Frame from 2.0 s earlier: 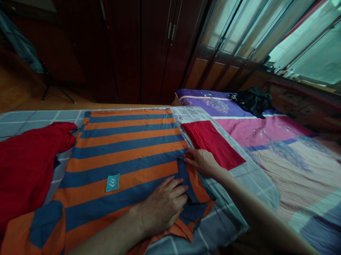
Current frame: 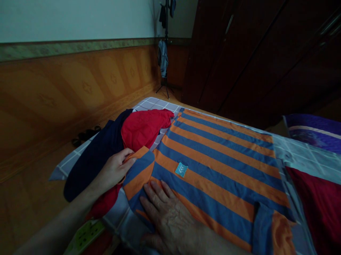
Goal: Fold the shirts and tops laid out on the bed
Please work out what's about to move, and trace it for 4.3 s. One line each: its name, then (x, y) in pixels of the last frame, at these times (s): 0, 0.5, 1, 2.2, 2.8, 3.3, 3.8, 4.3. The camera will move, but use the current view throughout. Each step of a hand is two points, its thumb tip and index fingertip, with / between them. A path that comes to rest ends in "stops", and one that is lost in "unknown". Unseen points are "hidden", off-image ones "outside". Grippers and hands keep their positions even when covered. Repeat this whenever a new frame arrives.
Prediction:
left hand: (138, 158)/(138, 158) (139, 166)/(141, 158) (152, 166)/(158, 160) (163, 154)/(161, 155) (162, 154)/(163, 152) (154, 158)/(148, 160) (154, 156)/(151, 157) (160, 152)/(156, 150)
right hand: (140, 247)/(140, 199) (137, 251)/(136, 205) (146, 236)/(139, 223) (151, 211)/(143, 209) (153, 206)/(144, 206) (152, 208)/(145, 209) (151, 208)/(147, 211) (149, 214)/(144, 209)

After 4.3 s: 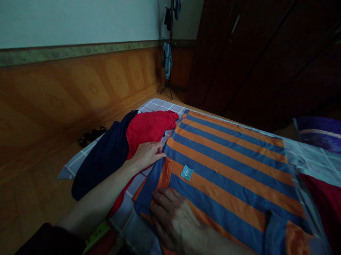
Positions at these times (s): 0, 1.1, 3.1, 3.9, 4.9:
orange and blue striped T-shirt: (222, 179) (221, 183) (230, 192) (223, 165) (227, 166)
left hand: (165, 154)/(161, 153) (170, 231)/(170, 216) (170, 176)/(178, 183) (195, 126)/(194, 122) (184, 135)/(177, 126)
right hand: (155, 218)/(150, 213) outside outside unknown

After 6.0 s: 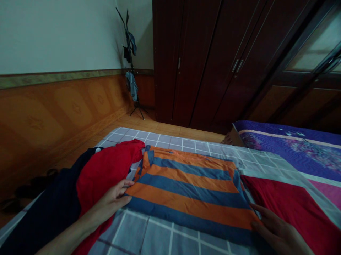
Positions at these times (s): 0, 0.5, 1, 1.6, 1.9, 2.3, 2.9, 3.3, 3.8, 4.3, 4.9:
left hand: (134, 193)/(135, 184) (131, 198)/(135, 188) (152, 194)/(160, 186) (183, 210)/(184, 187) (165, 184)/(166, 167) (159, 171)/(154, 155) (176, 171)/(177, 159) (177, 167)/(179, 155) (180, 172)/(183, 161) (184, 178)/(189, 169) (183, 179)/(190, 169)

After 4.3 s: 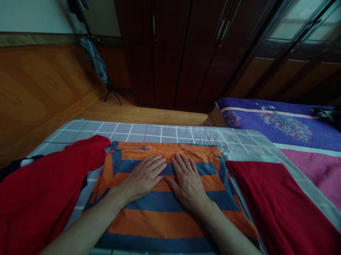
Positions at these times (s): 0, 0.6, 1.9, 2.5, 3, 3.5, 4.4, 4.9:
orange and blue striped T-shirt: (168, 190) (163, 190) (161, 191) (160, 188) (165, 183) (167, 184) (172, 187) (173, 191)
left hand: (162, 176)/(168, 164) (162, 178)/(169, 164) (163, 178)/(169, 164) (163, 178)/(168, 162) (149, 162)/(150, 146) (126, 214)/(125, 180) (107, 230)/(108, 226) (109, 220)/(107, 193)
right hand: (166, 178)/(169, 160) (174, 172)/(184, 155) (202, 161)/(202, 152) (183, 167)/(193, 151) (174, 171)/(182, 154) unknown

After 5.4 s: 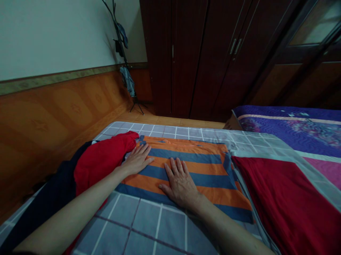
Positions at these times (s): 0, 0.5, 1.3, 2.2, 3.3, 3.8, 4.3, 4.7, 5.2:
orange and blue striped T-shirt: (183, 171) (180, 170) (171, 169) (171, 169) (169, 167) (171, 168) (172, 170) (170, 169) (155, 164)
left hand: (152, 157)/(149, 146) (160, 171)/(162, 157) (163, 180)/(164, 162) (164, 182)/(164, 163) (163, 182)/(165, 167) (161, 177)/(159, 159) (155, 171)/(152, 154) (145, 154)/(145, 144) (133, 141)/(137, 142)
right hand: (159, 185)/(165, 164) (159, 187)/(166, 165) (169, 178)/(172, 163) (179, 168)/(188, 154) (150, 163)/(155, 151) (211, 165)/(218, 154) (236, 200)/(243, 204) (230, 189)/(231, 193) (180, 153)/(185, 148)

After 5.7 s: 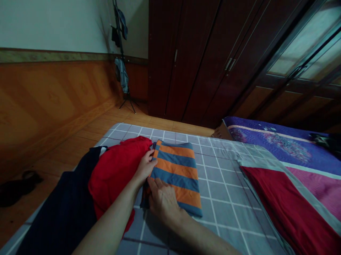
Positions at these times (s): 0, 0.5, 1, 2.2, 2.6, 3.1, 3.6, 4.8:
left hand: (159, 160)/(157, 151) (156, 162)/(155, 149) (165, 167)/(172, 155) (186, 200)/(179, 173) (193, 208)/(183, 176) (190, 203)/(180, 170) (181, 192)/(168, 163) (199, 202)/(190, 167)
right hand: (154, 196)/(147, 185) (158, 204)/(149, 194) (171, 210)/(165, 205) (180, 196)/(180, 172) (180, 175)/(178, 163) (178, 158)/(181, 148) (168, 156)/(168, 147) (176, 183)/(175, 167)

